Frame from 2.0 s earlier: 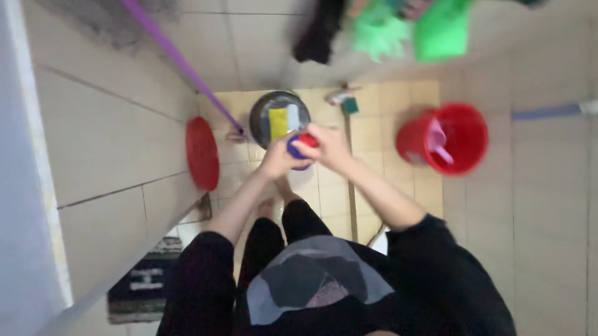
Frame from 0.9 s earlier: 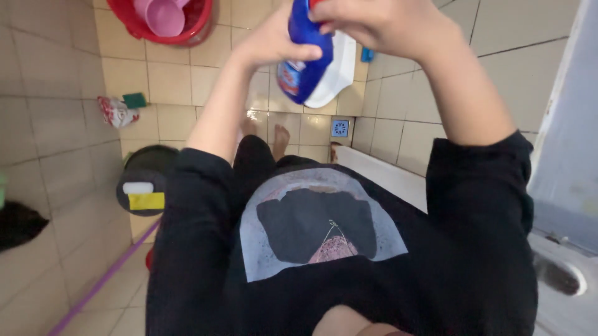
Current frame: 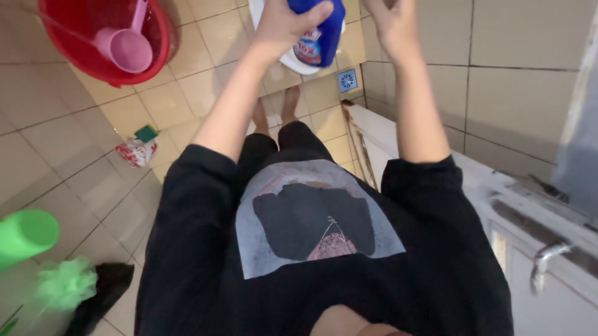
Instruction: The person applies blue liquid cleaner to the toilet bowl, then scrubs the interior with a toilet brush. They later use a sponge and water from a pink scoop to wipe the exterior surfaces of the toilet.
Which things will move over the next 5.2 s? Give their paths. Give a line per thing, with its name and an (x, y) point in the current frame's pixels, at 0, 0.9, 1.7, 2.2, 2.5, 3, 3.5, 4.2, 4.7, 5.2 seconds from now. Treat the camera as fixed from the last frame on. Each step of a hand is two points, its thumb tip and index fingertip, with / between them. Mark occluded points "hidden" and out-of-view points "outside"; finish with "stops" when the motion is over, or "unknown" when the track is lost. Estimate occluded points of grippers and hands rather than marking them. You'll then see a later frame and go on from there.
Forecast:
blue toilet cleaner bottle: (318, 33) (323, 56) (327, 56) outside (341, 20) (300, 23) outside (298, 19) outside (312, 36)
red bottle cap: hidden (245, 93) (229, 97) (228, 94) (228, 93) (230, 95) (228, 90) (244, 35) (241, 37) (234, 62)
left hand: (328, 9)/outside (256, 88)/(249, 89) (240, 93)/(230, 90) (239, 91)/(229, 86) (239, 92)/(231, 87) (241, 91)/(231, 87) (237, 88)/(228, 83) (249, 38)/(248, 23) (246, 29)/(245, 40) (241, 58)/(240, 65)
right hand: (351, 10)/outside (315, 60)/(323, 49) (334, 69)/(337, 54) (336, 7)/outside (345, 35)/(351, 22) (310, 33)/(310, 19) outside (303, 28)/(306, 16) outside (319, 47)/(320, 32)

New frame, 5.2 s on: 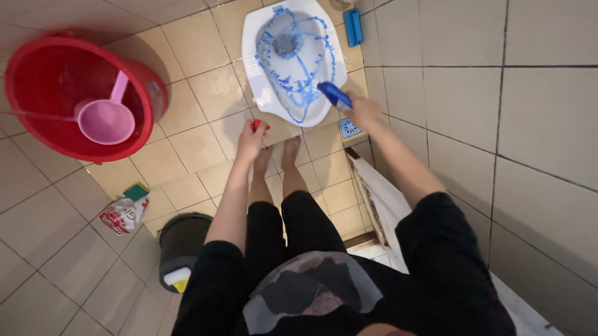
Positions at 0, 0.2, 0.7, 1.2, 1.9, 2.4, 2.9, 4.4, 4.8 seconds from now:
blue toilet cleaner bottle: (336, 97) (318, 92) (351, 52) (330, 79) (338, 61) (348, 79) (352, 108) (329, 112) (224, 135)
red bottle cap: (257, 124) (258, 126) (255, 127) (256, 127) (259, 126) (258, 128) (273, 118) (292, 54) (162, 97)
left hand: (264, 121)/(262, 126) (266, 123)/(264, 127) (264, 124)/(261, 127) (264, 123)/(262, 127) (267, 124)/(263, 125) (266, 130)/(263, 123) (277, 123)/(267, 108) (302, 61)/(294, 42) (181, 95)/(147, 84)
right hand: (343, 108)/(345, 93) (323, 104)/(328, 94) (351, 67)/(362, 44) (330, 94)/(339, 77) (339, 72)/(348, 55) (349, 90)/(357, 75) (349, 117)/(351, 103) (342, 91)/(313, 91) (244, 111)/(227, 88)

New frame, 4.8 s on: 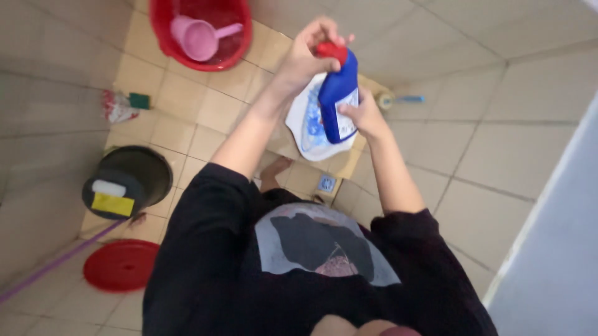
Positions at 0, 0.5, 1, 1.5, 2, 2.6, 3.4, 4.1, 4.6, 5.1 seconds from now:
blue toilet cleaner bottle: (339, 101) (254, 90) (163, 106) (64, 204) (104, 222) (75, 207) (218, 218) hidden hidden hidden
red bottle cap: (331, 53) (226, 61) (132, 111) (89, 213) (117, 225) (89, 209) hidden hidden hidden hidden
blue-handled toilet brush: (402, 99) (402, 99) (402, 99) (402, 99) (402, 99) (402, 99) (402, 99) (402, 99) outside (551, 89)
left hand: (342, 61)/(331, 41) (232, 51)/(233, 59) (144, 107)/(136, 91) (94, 208)/(73, 209) (119, 216)/(114, 225) (79, 201)/(72, 212) (320, 139)/(315, 130) (413, 132)/(414, 123) (463, 116)/(462, 113) (470, 108)/(468, 104)
right hand: (337, 106)/(334, 88) (253, 107)/(264, 84) (187, 119)/(180, 87) (125, 194)/(86, 180) (168, 195)/(159, 191) (142, 197)/(130, 195) (387, 155)/(386, 146) (486, 175)/(484, 169) (573, 105)/(581, 97) unknown

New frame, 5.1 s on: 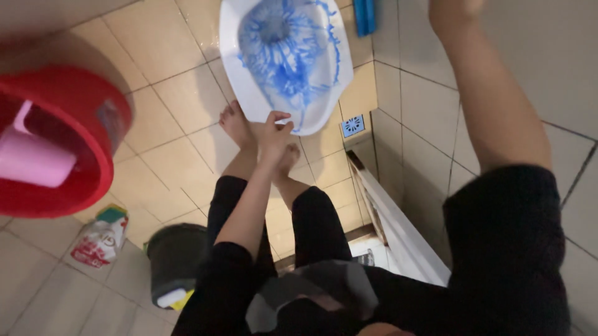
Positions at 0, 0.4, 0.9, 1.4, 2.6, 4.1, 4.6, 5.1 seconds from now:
blue-handled toilet brush: (351, 36) (327, 92) (330, 82) (333, 63) (274, 52) (278, 98) (295, 116) (288, 118)
left hand: (292, 126)/(287, 119) (280, 130)/(279, 125) (261, 135)/(249, 121) (273, 128)/(232, 102) (270, 132)/(227, 106) (262, 134)/(220, 110) stops

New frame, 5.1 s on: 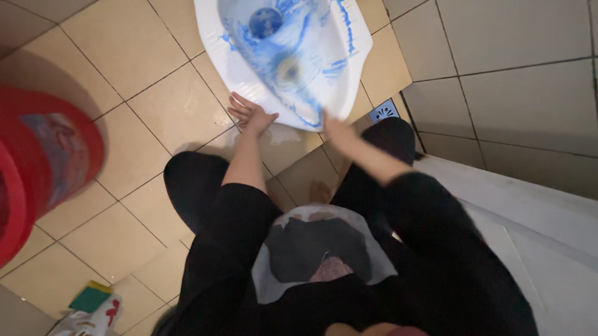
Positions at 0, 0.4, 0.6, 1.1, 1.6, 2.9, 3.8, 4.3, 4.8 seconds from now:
blue-handled toilet brush: (304, 91) (314, 115) (337, 110) (353, 110) (346, 85) (302, 58) (272, 14) (266, 12) (216, 11)
right hand: (334, 120)/(332, 109) (353, 145)/(347, 128) (367, 141)/(363, 129) (378, 147)/(373, 127) (381, 128)/(374, 112) (316, 104)/(314, 89) (272, 40)/(274, 55) (276, 60)/(279, 46) (261, 38)/(263, 22)

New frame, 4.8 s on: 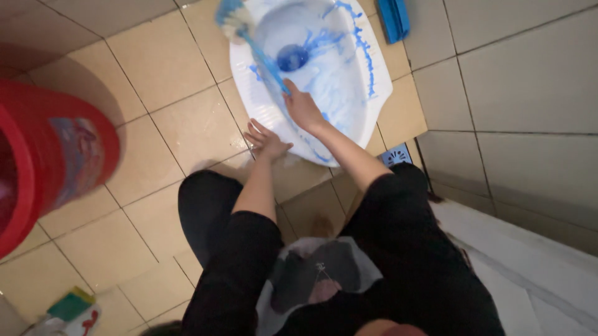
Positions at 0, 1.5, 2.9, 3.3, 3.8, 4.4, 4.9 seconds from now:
blue-handled toilet brush: (258, 52) (295, 71) (330, 100) (340, 132) (318, 134) (331, 122) (289, 109)
left hand: (294, 144)/(253, 123) (291, 143)/(247, 122) (290, 145)/(245, 124) (289, 141)/(243, 122) (290, 135)/(246, 111) (104, 62)/(71, 23) (196, 86)/(172, 44)
right hand: (293, 80)/(297, 67) (301, 99)/(301, 97) (333, 138)/(331, 128) (360, 154)/(359, 142) (345, 162)/(349, 147) (343, 145)/(345, 137) (315, 140)/(319, 130)

